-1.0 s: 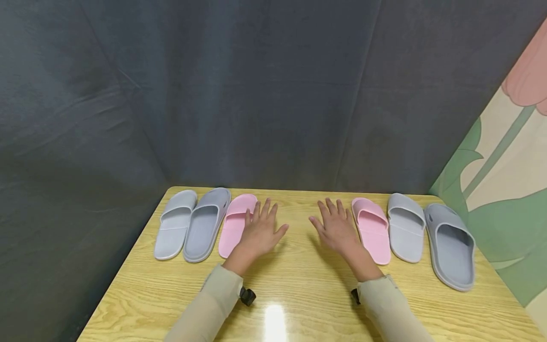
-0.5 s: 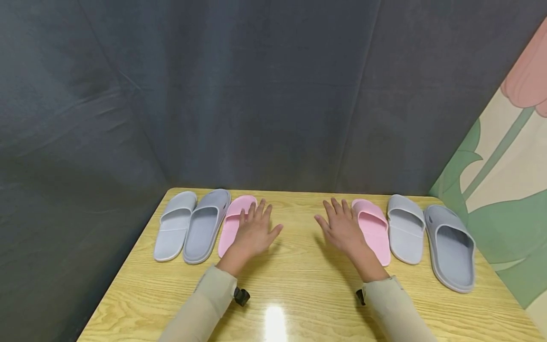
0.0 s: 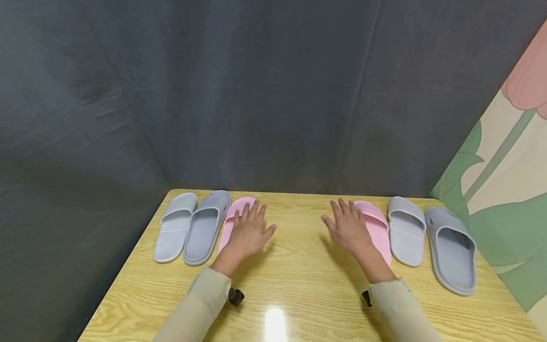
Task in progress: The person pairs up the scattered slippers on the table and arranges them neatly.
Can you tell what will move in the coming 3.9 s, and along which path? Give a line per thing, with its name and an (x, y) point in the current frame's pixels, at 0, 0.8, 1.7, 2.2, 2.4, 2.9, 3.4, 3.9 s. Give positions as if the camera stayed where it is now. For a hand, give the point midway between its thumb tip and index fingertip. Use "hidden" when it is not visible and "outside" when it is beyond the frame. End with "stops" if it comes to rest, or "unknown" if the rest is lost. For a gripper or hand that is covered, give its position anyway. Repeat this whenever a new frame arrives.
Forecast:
right hand: (334, 208) (343, 206) (353, 207) (357, 204) (358, 205) (362, 204) stops

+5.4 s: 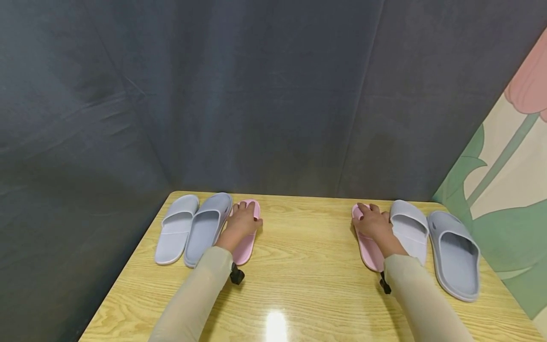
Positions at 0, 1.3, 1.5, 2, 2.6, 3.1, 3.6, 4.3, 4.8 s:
pink slipper: (244, 232) (249, 229) (251, 228) (255, 228) (261, 227) (266, 228) (270, 228) (275, 229) (279, 228)
pink slipper: (371, 237) (366, 234) (364, 234) (361, 234) (356, 232) (351, 231) (348, 231) (342, 229) (337, 229)
left hand: (264, 212) (269, 207) (271, 206) (275, 206) (280, 206) (285, 206) (289, 206) (295, 207) (298, 207)
right hand: (364, 211) (358, 206) (358, 206) (354, 206) (349, 205) (345, 204) (341, 204) (335, 203) unknown

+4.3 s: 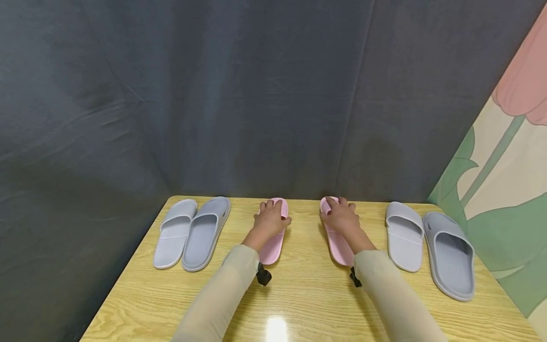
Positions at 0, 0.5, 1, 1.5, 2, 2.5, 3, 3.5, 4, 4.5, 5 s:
pink slipper: (273, 231) (277, 230) (280, 231) (282, 230) (286, 231) stops
pink slipper: (338, 231) (334, 231) (330, 231) (327, 231) (325, 232) stops
left hand: (292, 209) (295, 209) (298, 209) (300, 209) (303, 208) (305, 206) (301, 210) (301, 209) (301, 208) (300, 205) (297, 205)

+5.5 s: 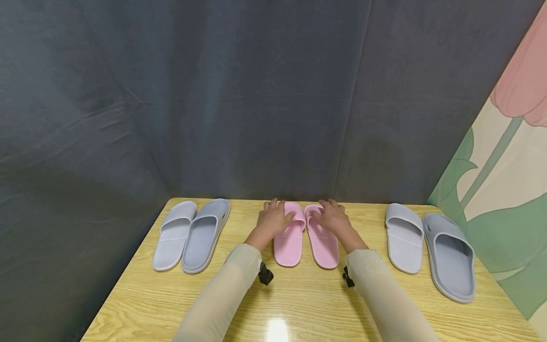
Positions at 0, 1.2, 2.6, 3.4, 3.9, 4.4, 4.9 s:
left hand: (295, 206) (290, 205) (272, 208) (262, 208) (256, 208) (246, 209) (240, 208)
right hand: (322, 206) (332, 205) (349, 205) (360, 206) (364, 206) (372, 209) (381, 212)

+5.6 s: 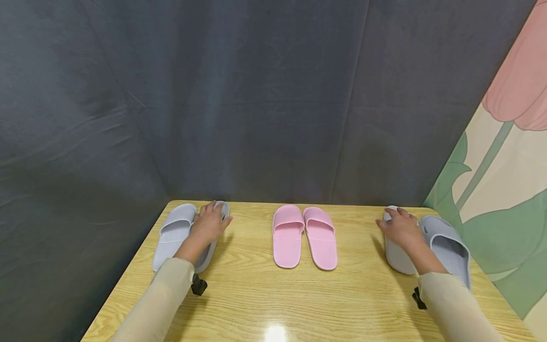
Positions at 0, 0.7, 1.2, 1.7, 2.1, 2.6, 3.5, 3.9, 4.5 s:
right hand: (389, 216) (404, 219) (417, 219) (430, 221) (435, 223) (437, 224) stops

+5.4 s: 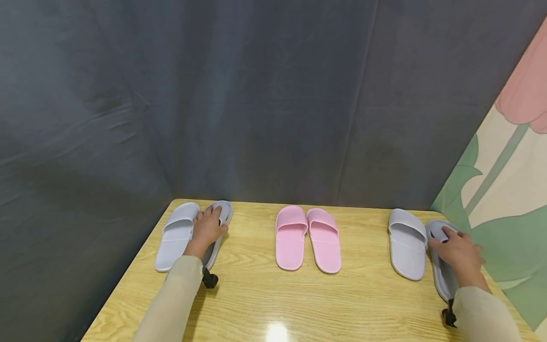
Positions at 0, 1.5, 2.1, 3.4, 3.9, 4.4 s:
large gray closed-toe slipper: (452, 263) (443, 248) (429, 243) (396, 236) (383, 234) (375, 233)
right hand: (445, 232) (439, 217) (424, 213) (389, 208) (377, 204) (369, 203)

